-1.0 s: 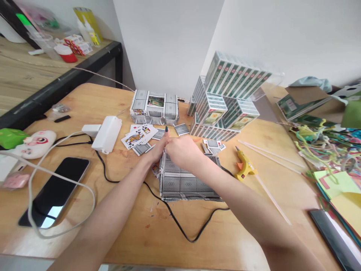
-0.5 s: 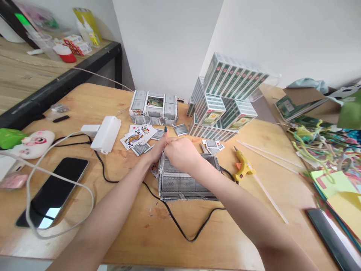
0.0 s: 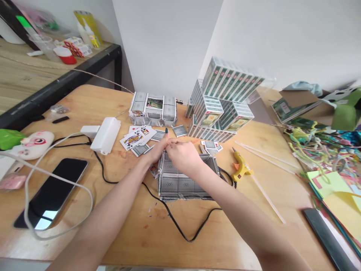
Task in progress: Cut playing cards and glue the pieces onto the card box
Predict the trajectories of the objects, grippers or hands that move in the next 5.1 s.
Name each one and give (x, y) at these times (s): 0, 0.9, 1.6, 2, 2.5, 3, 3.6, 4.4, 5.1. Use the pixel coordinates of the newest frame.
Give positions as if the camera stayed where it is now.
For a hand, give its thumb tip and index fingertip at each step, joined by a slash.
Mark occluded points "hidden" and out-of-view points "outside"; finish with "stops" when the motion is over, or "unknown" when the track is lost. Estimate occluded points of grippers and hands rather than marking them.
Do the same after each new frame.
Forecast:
open gray box made of playing cards: (187, 176) (188, 177) (188, 177) (187, 177) (188, 177) (186, 177) (187, 178) (188, 178) (180, 160)
left hand: (172, 133)/(184, 147) (163, 160)/(165, 151) (161, 156)/(164, 152) (161, 157)/(162, 148) (162, 155)/(166, 155) (159, 158)/(163, 159) (163, 161)/(167, 144) (162, 168)/(164, 152) (170, 169)/(170, 144)

